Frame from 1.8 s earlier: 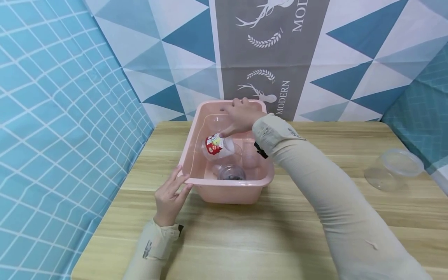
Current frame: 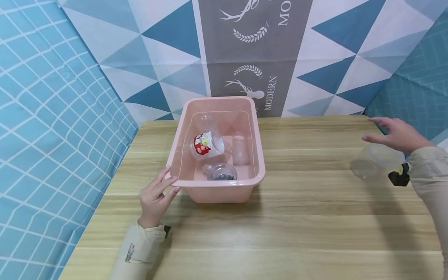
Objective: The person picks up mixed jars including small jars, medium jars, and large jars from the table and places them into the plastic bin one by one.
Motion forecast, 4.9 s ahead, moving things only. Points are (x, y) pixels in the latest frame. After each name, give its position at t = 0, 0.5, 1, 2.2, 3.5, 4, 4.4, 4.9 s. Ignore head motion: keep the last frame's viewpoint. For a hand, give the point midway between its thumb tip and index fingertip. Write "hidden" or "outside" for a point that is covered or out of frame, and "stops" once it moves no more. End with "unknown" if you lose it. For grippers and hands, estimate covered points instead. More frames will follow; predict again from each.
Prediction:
large clear plastic jar with translucent lid: (377, 162) (377, 162) (377, 162) (379, 161) (395, 157) (397, 152) (399, 149) (395, 149)
right hand: (367, 128) (394, 143) (405, 155) (388, 158) (402, 150) unknown

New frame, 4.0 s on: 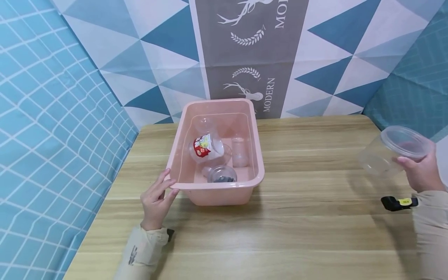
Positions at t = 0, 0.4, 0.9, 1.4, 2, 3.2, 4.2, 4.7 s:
large clear plastic jar with translucent lid: (393, 151) (396, 147) (393, 147) (383, 141) (347, 129) (257, 113) (233, 142) (213, 159)

